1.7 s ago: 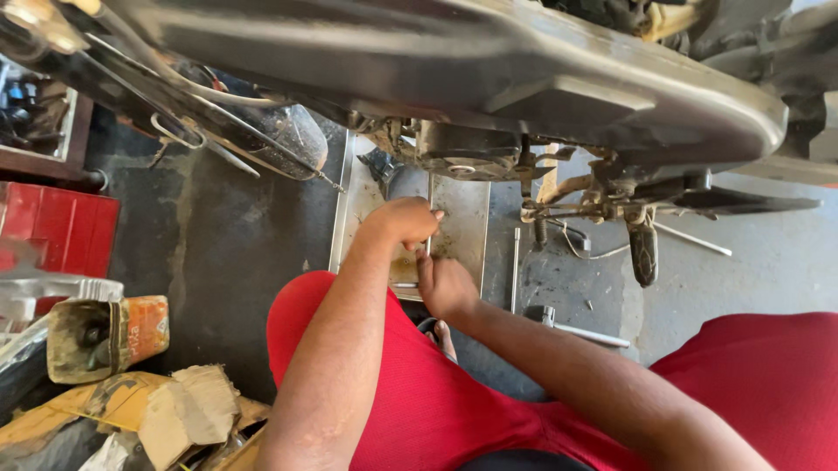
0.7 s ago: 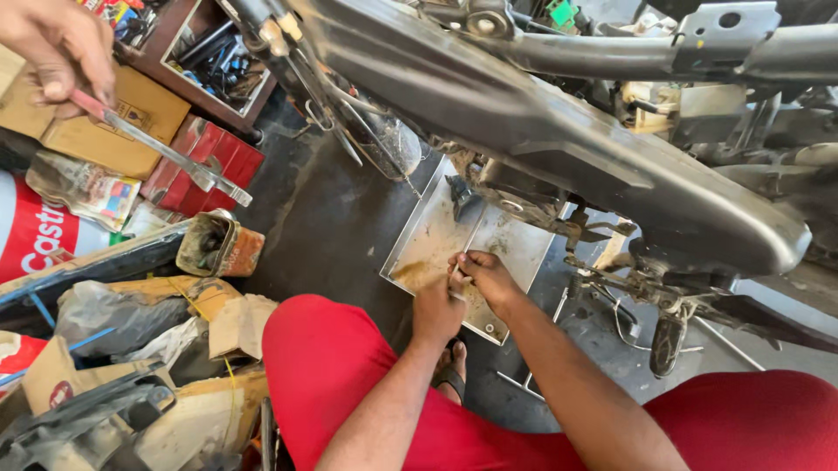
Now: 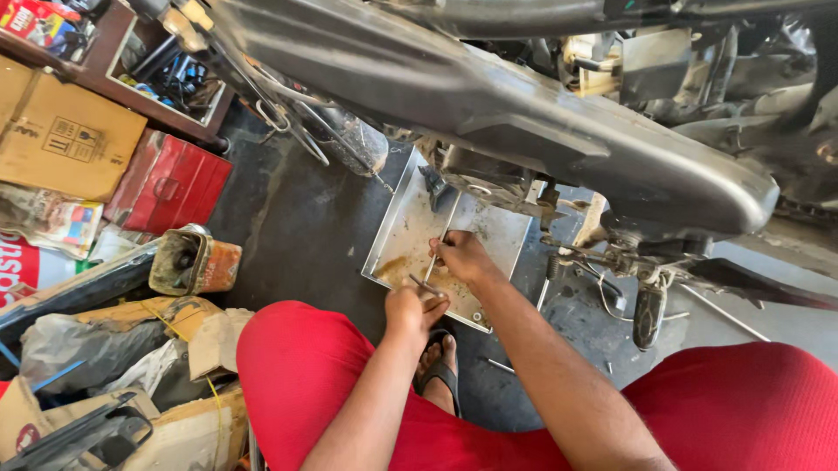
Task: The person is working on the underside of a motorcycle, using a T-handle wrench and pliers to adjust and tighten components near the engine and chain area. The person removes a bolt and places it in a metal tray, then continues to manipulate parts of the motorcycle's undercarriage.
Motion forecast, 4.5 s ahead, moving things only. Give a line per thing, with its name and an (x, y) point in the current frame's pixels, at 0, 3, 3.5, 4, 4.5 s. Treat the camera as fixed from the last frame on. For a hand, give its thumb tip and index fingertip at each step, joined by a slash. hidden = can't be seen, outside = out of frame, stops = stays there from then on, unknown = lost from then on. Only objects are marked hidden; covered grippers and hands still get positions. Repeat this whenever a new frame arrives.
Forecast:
steel T-handle socket wrench: (439, 247) hidden (480, 293) (466, 234) (490, 236)
left hand: (412, 273)/(418, 272) outside (420, 249)/(422, 239) (460, 220)/(465, 220) (474, 216)/(478, 208)

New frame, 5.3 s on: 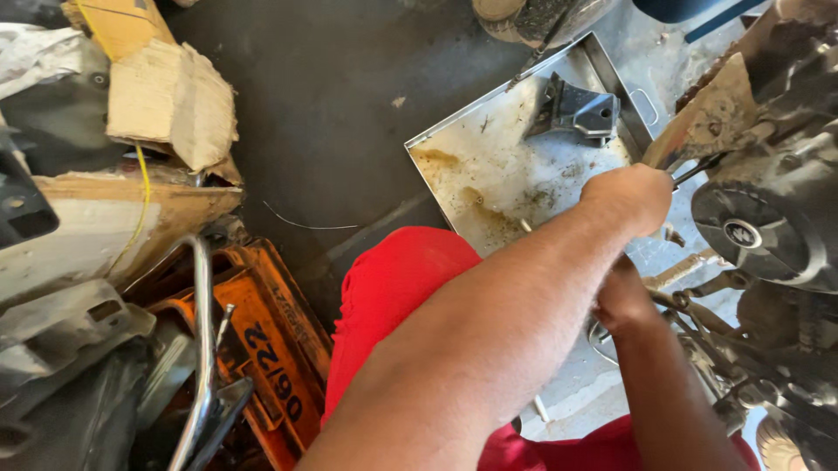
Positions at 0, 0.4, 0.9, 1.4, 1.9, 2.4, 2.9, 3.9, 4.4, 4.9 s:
steel T-handle socket wrench: (626, 217) (631, 213) (620, 227) (621, 227) (629, 207) (615, 207) (606, 209) (565, 198) (573, 205) (566, 206)
left hand: (641, 206)/(646, 207) (640, 206)/(645, 203) (632, 205)/(631, 208) (635, 200)/(634, 201) (656, 203)/(632, 210) (628, 206)/(622, 199) (618, 197)/(622, 190) (501, 246)/(473, 202) (534, 250)/(520, 221) (487, 222)/(467, 207)
right hand: (579, 243)/(567, 242) (576, 249)/(558, 245) (553, 253)/(544, 256) (554, 256)/(542, 256) (547, 259)/(542, 247) (552, 241)/(536, 247) (551, 236)/(535, 243) (566, 194)/(534, 202) (581, 194)/(546, 201) (585, 189)/(555, 198)

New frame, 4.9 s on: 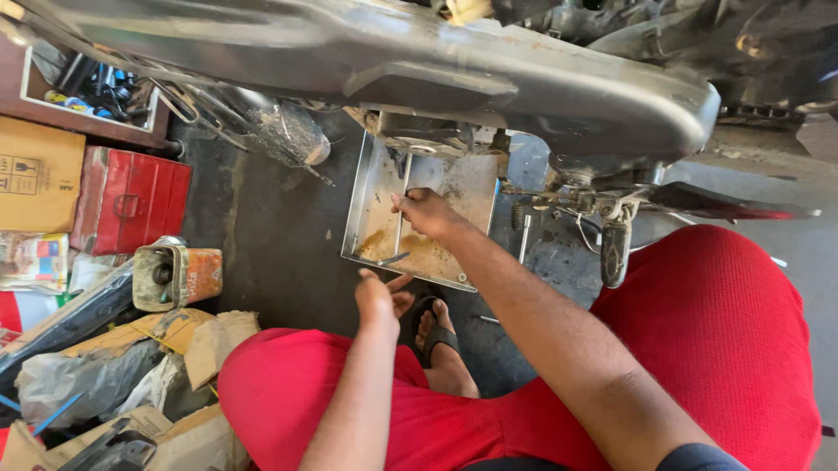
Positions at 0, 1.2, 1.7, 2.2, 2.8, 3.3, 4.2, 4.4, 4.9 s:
steel T-handle socket wrench: (401, 212) (426, 197) (422, 175) (420, 175) (392, 242) (419, 263) (421, 183) (427, 187) (449, 175)
long muddy engine guard panel: (371, 123) (371, 123) (388, 119) (384, 117) (383, 179) (367, 217) (399, 235) (397, 235) (369, 214)
left hand: (373, 265)/(371, 264) (336, 166)/(321, 156) (412, 131)/(355, 84) (403, 125)/(358, 92) (399, 173)/(364, 148) (372, 184)/(341, 175) (405, 184)/(389, 186) (400, 182)/(382, 186) (382, 176)/(349, 176)
right hand: (391, 196)/(394, 214) (416, 195)/(415, 200) (420, 196)/(414, 198) (425, 215)/(412, 206) (391, 260)/(384, 258) (420, 266)/(418, 280) (422, 205)/(427, 213) (417, 207)/(426, 214) (435, 201)/(442, 204)

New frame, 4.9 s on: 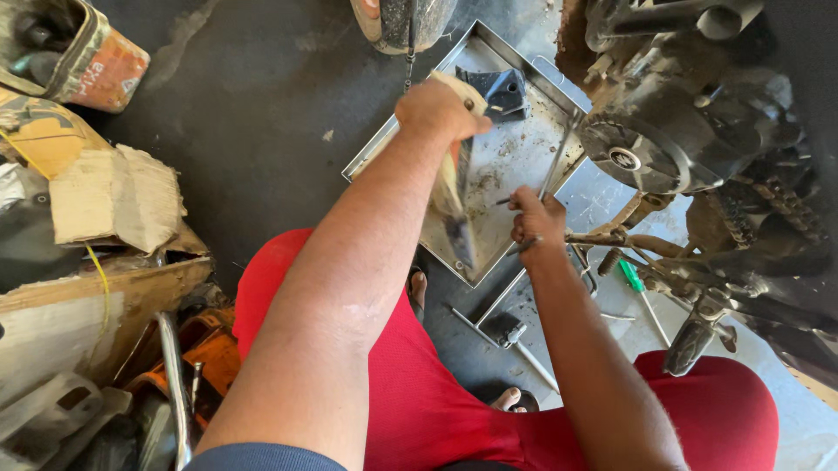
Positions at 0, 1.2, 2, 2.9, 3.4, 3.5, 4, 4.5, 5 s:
steel T-handle socket wrench: (550, 177) (490, 290) (516, 313) (506, 312) stops
long muddy engine guard panel: (453, 164) (441, 145) (498, 126) (508, 168) (508, 168) (508, 168) (508, 168) (508, 168) (519, 162)
black sprocket cover: (496, 94) (496, 94) (496, 94) (518, 65) (480, 76) (481, 76) (485, 28) outside hidden
left hand: (490, 132)/(438, 101) (501, 158)/(528, 76) (532, 124)/(515, 91) (488, 66)/(487, 55) (461, 81)/(455, 80) (458, 79)/(457, 77) (465, 32)/(475, 38) (482, 136)/(472, 124) (470, 191)/(461, 179)
right hand: (517, 190)/(518, 197) (487, 299)/(486, 303) (520, 355)/(533, 359) (515, 351)/(525, 359) stops

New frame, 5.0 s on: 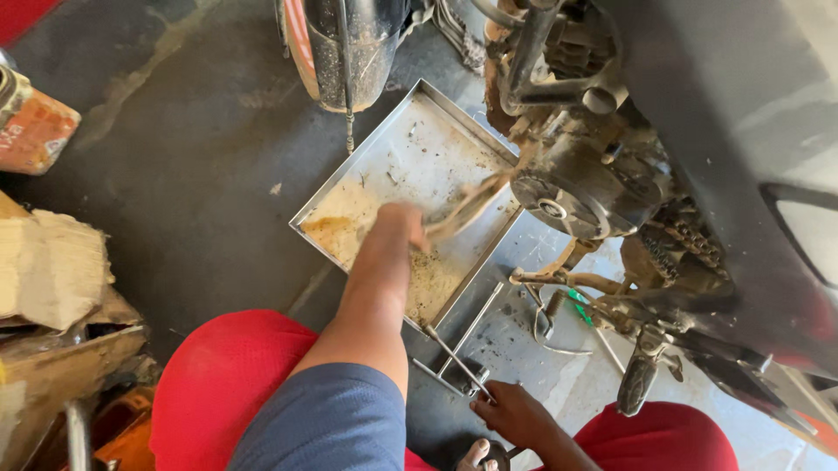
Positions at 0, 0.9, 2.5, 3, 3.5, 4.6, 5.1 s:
steel T-handle socket wrench: (462, 366) (457, 369) hidden hidden hidden (553, 357) (538, 314)
long muddy engine guard panel: (465, 209) (438, 44) hidden hidden hidden hidden hidden
rectangular metal tray: (414, 205) (423, 212) (394, 179) (392, 180) (398, 196) (478, 220) (478, 220)
left hand: (421, 239)/(412, 227) (475, 127)/(471, 116) (509, 1)/(537, 30) (550, 59)/(563, 83) (487, 79)/(483, 78) (473, 63)/(450, 50) (502, 160)/(498, 151)
right hand: (475, 402)/(485, 409) (467, 400)/(476, 399) (480, 393)/(483, 391) unknown

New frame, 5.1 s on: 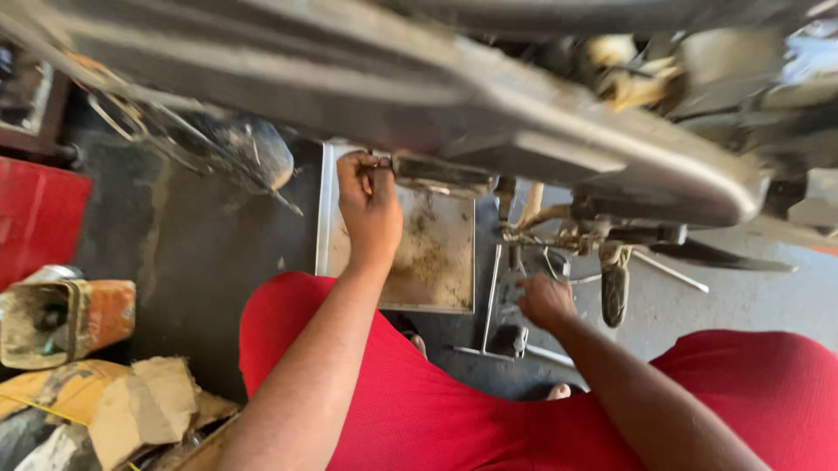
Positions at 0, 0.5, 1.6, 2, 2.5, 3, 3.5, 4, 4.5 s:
steel T-handle socket wrench: (521, 266) (505, 250) stops
small metal spanner: hidden hidden hidden hidden hidden hidden (507, 220) (507, 203) (514, 199)
left hand: (382, 170)/(374, 165) (415, 179)/(405, 191) (360, 159)/(354, 166) (362, 160)/(347, 166) (405, 164)/(388, 174) (438, 185)/(428, 183) (484, 249)/(479, 265) (510, 221)/(498, 222) (518, 215)/(503, 219)
right hand: (519, 298)/(517, 283) (529, 278)/(529, 274) (505, 292)/(503, 294) (529, 332)/(538, 338) (514, 361)/(524, 343) (483, 336)/(492, 326) (526, 198)/(519, 201) (516, 194)/(506, 188) (524, 186)/(516, 181)

